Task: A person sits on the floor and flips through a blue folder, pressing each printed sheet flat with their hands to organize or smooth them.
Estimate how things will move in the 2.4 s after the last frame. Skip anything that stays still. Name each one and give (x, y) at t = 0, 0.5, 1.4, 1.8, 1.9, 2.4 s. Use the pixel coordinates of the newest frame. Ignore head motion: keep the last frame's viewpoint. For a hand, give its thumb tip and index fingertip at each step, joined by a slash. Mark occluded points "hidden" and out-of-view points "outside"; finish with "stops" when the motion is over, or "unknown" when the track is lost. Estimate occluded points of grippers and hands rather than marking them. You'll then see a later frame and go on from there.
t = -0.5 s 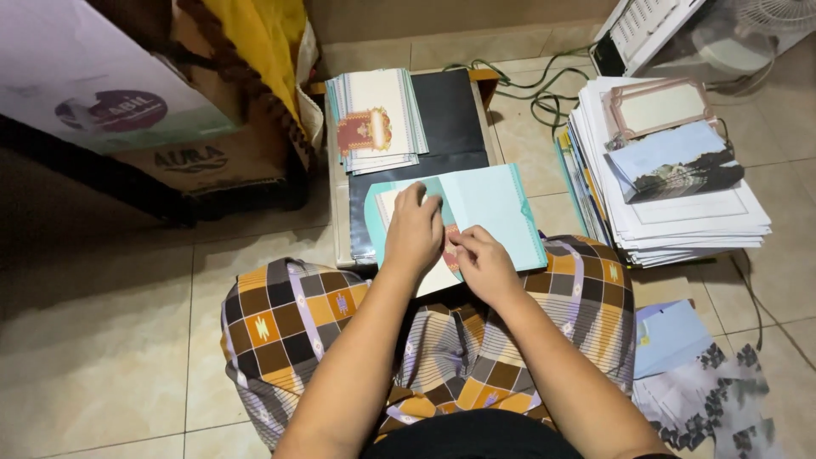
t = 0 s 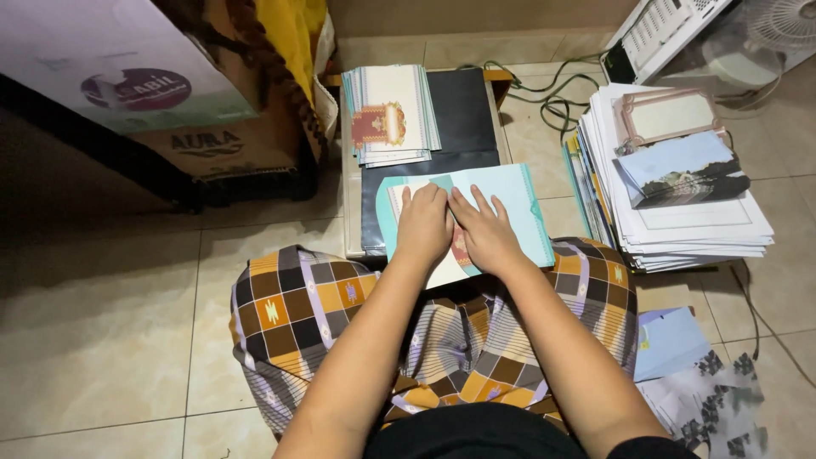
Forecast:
left hand: (448, 210)/(445, 206) (445, 210)/(444, 204) (452, 220)/(453, 194) stops
right hand: (472, 226)/(450, 198) (469, 224)/(449, 198) (478, 265)/(461, 232) (476, 230)/(465, 202) (480, 245)/(467, 216) (472, 228)/(463, 201)

